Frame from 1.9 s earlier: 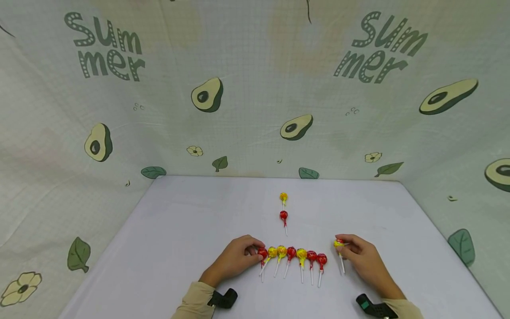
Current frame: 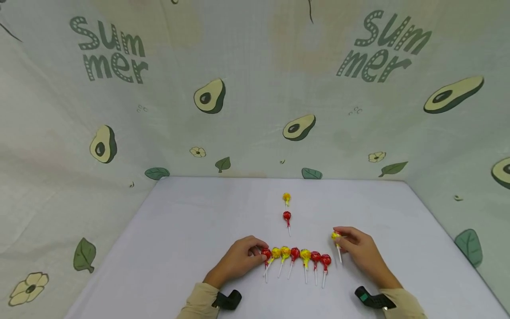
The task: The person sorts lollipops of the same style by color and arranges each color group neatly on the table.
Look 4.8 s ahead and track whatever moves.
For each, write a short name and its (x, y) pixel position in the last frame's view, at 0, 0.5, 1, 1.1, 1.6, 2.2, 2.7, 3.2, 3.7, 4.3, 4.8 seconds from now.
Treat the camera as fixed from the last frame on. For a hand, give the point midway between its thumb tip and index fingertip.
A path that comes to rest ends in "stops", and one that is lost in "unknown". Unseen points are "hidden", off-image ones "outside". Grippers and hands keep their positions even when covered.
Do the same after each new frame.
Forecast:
yellow lollipop: (336, 241) (329, 234) (325, 228) (324, 227) (323, 220) (319, 215) (316, 210) (311, 207) (308, 204) (305, 201) (300, 199)
right hand: (338, 236) (331, 228) (326, 223) (326, 222) (325, 217) (322, 211) (318, 207) (313, 204) (310, 201) (307, 198) (303, 197)

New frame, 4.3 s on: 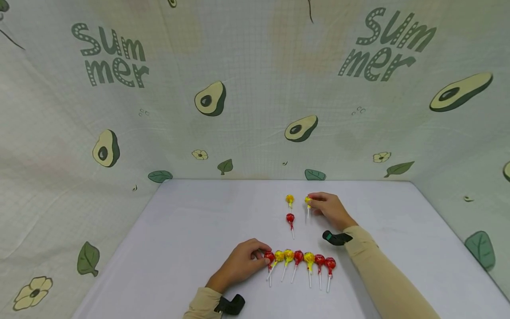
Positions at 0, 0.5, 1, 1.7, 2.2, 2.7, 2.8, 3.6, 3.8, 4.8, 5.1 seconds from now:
yellow lollipop: (308, 203) (303, 201) (300, 201) stops
right hand: (311, 200) (306, 199) (303, 199) (302, 199) (301, 200) (301, 200) (301, 200) (301, 199) (302, 199) (318, 212) (319, 221)

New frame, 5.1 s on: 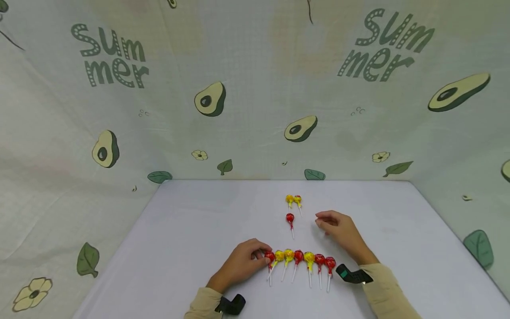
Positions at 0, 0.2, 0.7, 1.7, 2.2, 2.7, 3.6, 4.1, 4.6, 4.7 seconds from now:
red lollipop: (270, 260) (270, 260) (270, 260) (270, 259) (270, 258) (268, 253) (266, 245) (266, 238) (267, 234) (268, 231)
left hand: (273, 260) (273, 259) (272, 259) (273, 258) (272, 257) (270, 252) (267, 243) (268, 236) (270, 231) (269, 229)
right hand: (319, 221) (322, 226) (327, 243) (336, 257) (335, 256) (334, 258) (335, 263) stops

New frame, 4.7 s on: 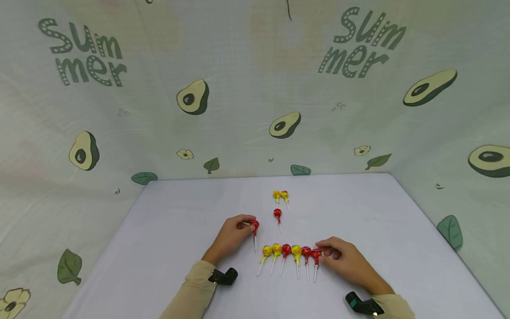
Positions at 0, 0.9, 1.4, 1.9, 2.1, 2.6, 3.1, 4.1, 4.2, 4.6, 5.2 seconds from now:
red lollipop: (255, 228) (259, 220) (259, 218) (263, 218) (263, 216) (266, 215) (269, 216) stops
left hand: (256, 226) (259, 218) (260, 215) (264, 215) (265, 214) (268, 213) (271, 214) stops

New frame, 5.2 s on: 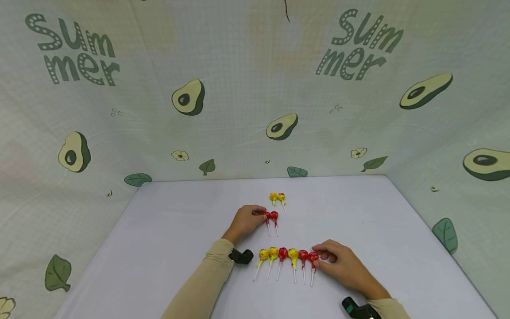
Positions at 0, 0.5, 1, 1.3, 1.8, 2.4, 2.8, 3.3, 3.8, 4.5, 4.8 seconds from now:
red lollipop: (313, 261) (313, 261) (313, 261) (313, 261) (315, 261) (317, 256) (317, 255) (319, 255) (319, 256) (318, 254) (319, 249)
left hand: (268, 217) (268, 216) (263, 214) (262, 218) (260, 234) (262, 247) (264, 252) (263, 255) (265, 257) stops
right hand: (315, 259) (316, 260) (315, 260) (315, 260) (318, 262) (321, 257) (321, 255) (321, 254) (321, 254) (320, 252) (320, 247)

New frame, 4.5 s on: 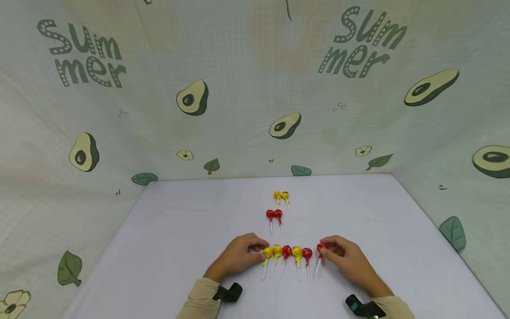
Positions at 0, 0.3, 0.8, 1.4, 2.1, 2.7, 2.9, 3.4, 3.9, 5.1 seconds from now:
red lollipop: (321, 252) (322, 247) (321, 241) (323, 239) (318, 233) (313, 224) (310, 221) (303, 217) (297, 215) (291, 215)
right hand: (323, 250) (324, 245) (323, 239) (324, 237) (320, 231) (315, 221) (312, 218) (305, 215) (299, 213) (291, 214)

